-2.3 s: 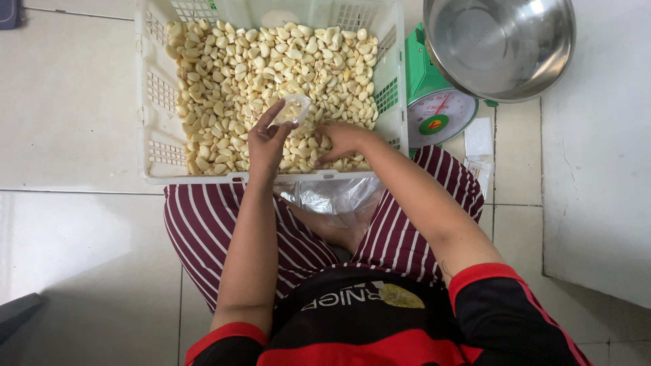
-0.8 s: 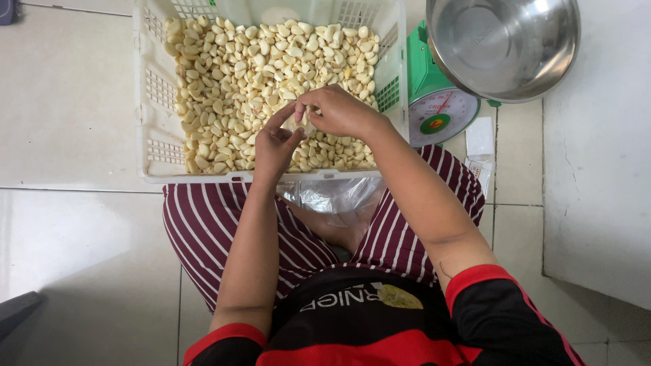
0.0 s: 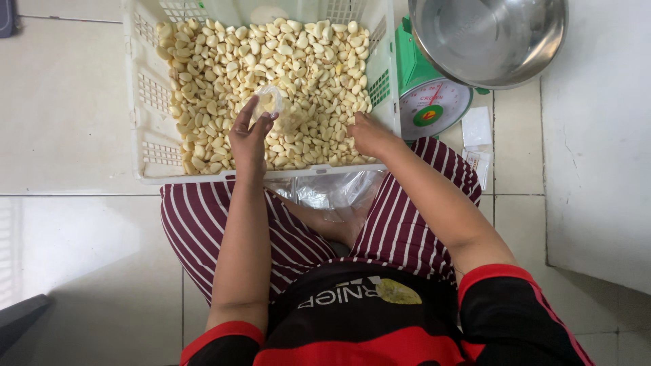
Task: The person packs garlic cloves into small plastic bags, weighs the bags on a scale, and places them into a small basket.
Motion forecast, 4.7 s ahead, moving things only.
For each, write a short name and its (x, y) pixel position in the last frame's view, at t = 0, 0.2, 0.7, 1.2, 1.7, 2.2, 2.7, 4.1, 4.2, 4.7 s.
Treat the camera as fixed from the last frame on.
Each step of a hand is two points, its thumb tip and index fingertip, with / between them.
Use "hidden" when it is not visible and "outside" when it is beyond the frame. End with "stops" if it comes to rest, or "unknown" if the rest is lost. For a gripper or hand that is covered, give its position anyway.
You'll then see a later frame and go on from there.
small clear plastic bag of garlic cloves: (275, 108) (276, 109) (289, 103) (310, 109) (317, 116) (310, 107) (309, 110) (319, 125) (318, 123) (324, 117)
left hand: (266, 115)/(254, 96) (266, 115)/(256, 98) (283, 104)/(272, 83) (298, 113)/(295, 95) (316, 120)/(311, 96) (303, 110)/(293, 86) (293, 105)/(291, 93) (297, 130)/(304, 124) (299, 129)/(308, 123) (309, 116)/(317, 99)
right hand: (356, 148)/(350, 140) (355, 148)/(346, 144) (343, 152)/(337, 147) (339, 139)/(332, 134) (316, 107)/(309, 97) (339, 86)/(330, 86) (335, 144)/(332, 138) (347, 93)/(332, 99) (350, 126)/(353, 127) (348, 162)/(344, 149)

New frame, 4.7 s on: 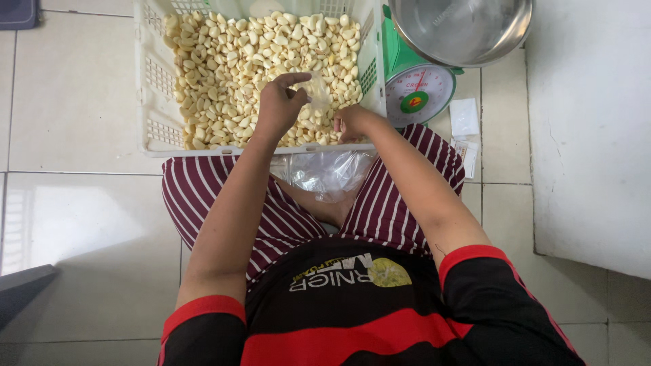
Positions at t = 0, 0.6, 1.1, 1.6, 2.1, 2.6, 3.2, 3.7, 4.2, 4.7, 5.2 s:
small clear plastic bag of garlic cloves: (315, 97) (314, 102) (311, 100) (308, 112) (312, 122) (299, 123) (316, 109) (458, 5) (452, 19) (452, 31) (446, 51)
left hand: (301, 95)/(309, 80) (309, 95)/(313, 78) (302, 92)/(309, 79) (299, 106)/(305, 89) (295, 105)/(301, 103) (294, 112)/(278, 101) (287, 118)/(287, 112) (293, 130)/(295, 130) stops
right hand: (341, 147)/(339, 135) (333, 139)/(334, 130) (327, 76)/(326, 71) (314, 99)/(308, 97) (309, 121)/(305, 102) (303, 121)/(302, 109) (337, 109)/(315, 101) outside outside outside (482, 1)/outside

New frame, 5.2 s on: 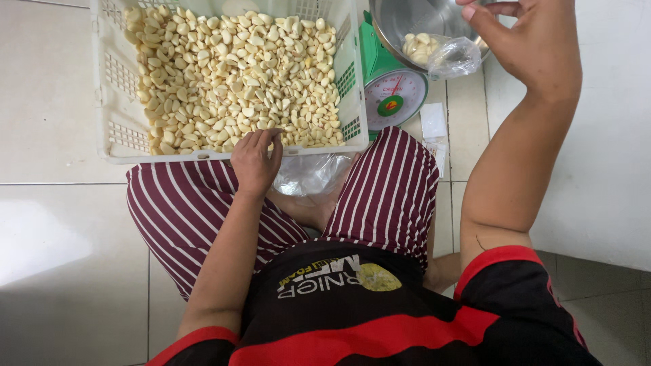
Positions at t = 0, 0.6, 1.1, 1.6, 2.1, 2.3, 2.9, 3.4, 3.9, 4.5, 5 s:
small clear plastic bag of garlic cloves: (435, 52) (432, 47) (431, 45) (434, 32) (434, 32) (434, 32) (434, 32) (417, 18) (424, 31) (432, 12) (444, 5)
right hand: (469, 6)/outside (430, 61)/(453, 44) (472, 26)/(499, 10) (410, 49)/(413, 36) (304, 140)/(302, 134) (308, 135)/(306, 134) (340, 100)/(330, 93) outside outside/(447, 5) outside (481, 7)/(478, 12)

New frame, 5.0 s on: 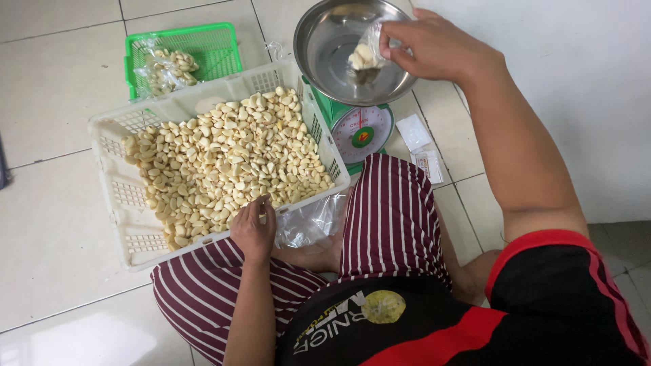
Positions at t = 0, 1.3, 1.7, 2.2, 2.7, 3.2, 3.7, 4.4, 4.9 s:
small clear plastic bag of garlic cloves: (367, 53) (389, 83) stops
peeled garlic clove: hidden hidden hidden hidden (334, 146) (424, 71) (412, 72) hidden hidden
right hand: (392, 50)/(392, 54) (300, 197)/(298, 190) (297, 199)/(294, 193) (292, 197)/(291, 194) (335, 149)/(328, 144) (420, 73)/(418, 68) (417, 74)/(417, 70) (409, 85)/(408, 80) (303, 167)/(304, 169)

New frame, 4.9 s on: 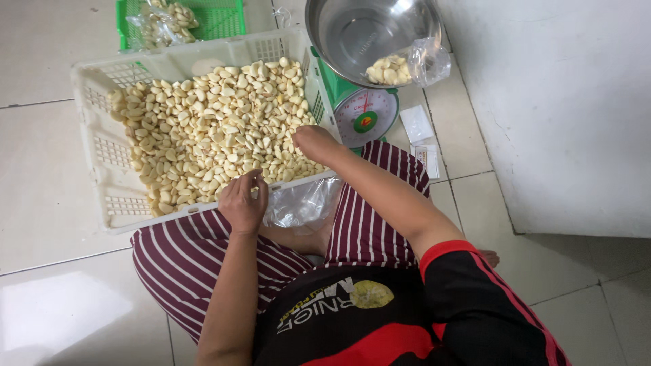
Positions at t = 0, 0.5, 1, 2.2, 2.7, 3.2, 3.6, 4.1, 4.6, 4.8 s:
small clear plastic bag of garlic cloves: (403, 67) (403, 67) (403, 67) (403, 67) (403, 67) (400, 70) (411, 52) (320, 171) (283, 158) (272, 159)
left hand: (257, 176)/(261, 173) (257, 176)/(261, 173) (257, 178)/(261, 175) (256, 175)/(258, 173) (256, 174)/(258, 173) (254, 175)/(256, 174) (255, 176)/(256, 175) (251, 166)/(263, 160) (276, 149)/(268, 144) (252, 153)/(251, 147)
right hand: (299, 147)/(301, 149) (300, 143)/(302, 148) (305, 159)/(299, 158) (440, 67)/(459, 55) (409, 90)/(463, 34) (398, 91)/(438, 31) (434, 28)/(424, 1) (331, 141)/(324, 134) (285, 144)/(283, 138) (285, 142)/(282, 140)

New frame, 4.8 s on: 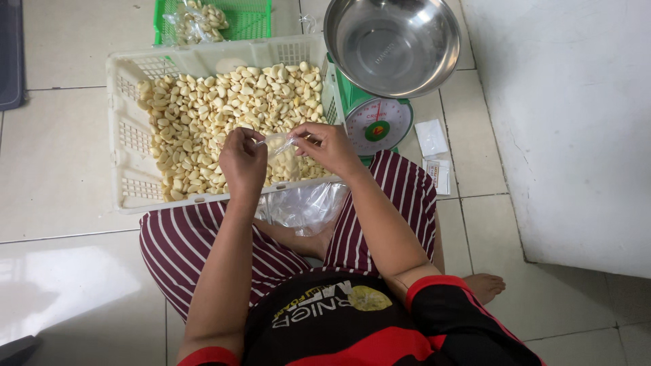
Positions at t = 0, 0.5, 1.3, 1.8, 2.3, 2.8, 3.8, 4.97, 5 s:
small clear plastic bag of garlic cloves: (282, 156) (284, 159) (282, 157) (272, 151) (272, 152) (274, 154) (264, 160) (276, 160) (277, 158)
left hand: (262, 147)/(262, 141) (277, 144)/(270, 138) (259, 147)/(259, 133) (267, 112)/(265, 111) (256, 127)/(258, 119) (249, 127)/(252, 122) (272, 173)/(278, 145) (283, 163)/(300, 169) (276, 163)/(301, 163)
right hand: (294, 139)/(291, 137) (277, 146)/(268, 139) (291, 136)/(275, 131) (278, 127)/(260, 108) (267, 127)/(259, 123) (285, 128)/(276, 128) (231, 156)/(236, 148) (258, 111)/(268, 147) (265, 106)/(276, 141)

